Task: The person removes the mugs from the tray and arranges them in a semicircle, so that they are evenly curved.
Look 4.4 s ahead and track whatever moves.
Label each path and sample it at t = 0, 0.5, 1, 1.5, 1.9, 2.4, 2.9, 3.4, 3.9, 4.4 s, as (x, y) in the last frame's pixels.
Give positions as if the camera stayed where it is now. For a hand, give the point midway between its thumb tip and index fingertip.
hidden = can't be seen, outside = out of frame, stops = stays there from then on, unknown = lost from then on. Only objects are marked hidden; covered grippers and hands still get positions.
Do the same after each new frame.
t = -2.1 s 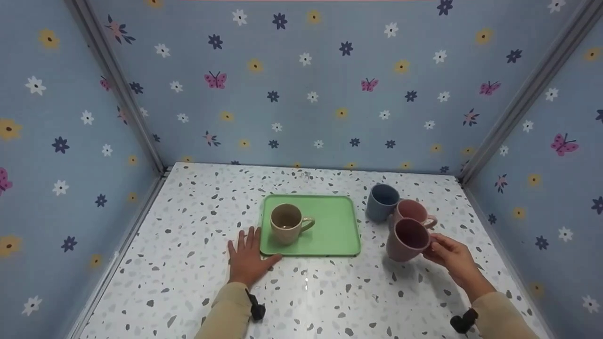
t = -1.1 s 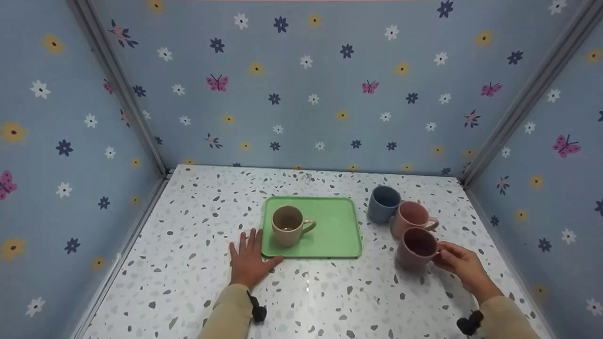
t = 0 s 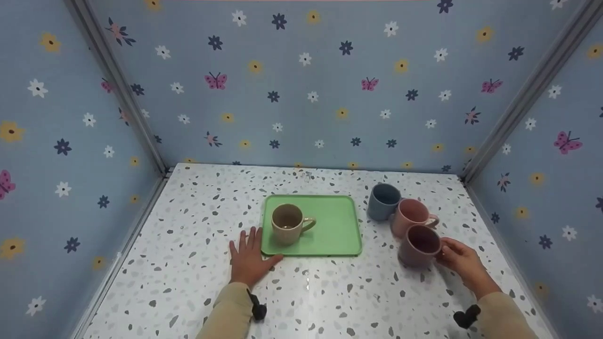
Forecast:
right hand: (431, 238) (436, 231) (440, 207) (416, 196) (384, 197) (347, 203) (324, 209) (311, 210) (301, 212) (298, 216)

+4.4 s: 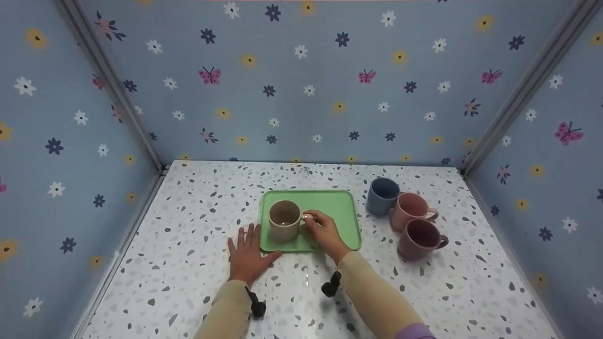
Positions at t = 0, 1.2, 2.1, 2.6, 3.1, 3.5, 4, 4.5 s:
beige mug: (285, 219) (300, 222) (321, 226) (335, 231) (350, 238) (361, 243) (369, 248) (378, 252)
right hand: (297, 212) (313, 214) (335, 219) (350, 225) (366, 232) (376, 239) (384, 244) (394, 249)

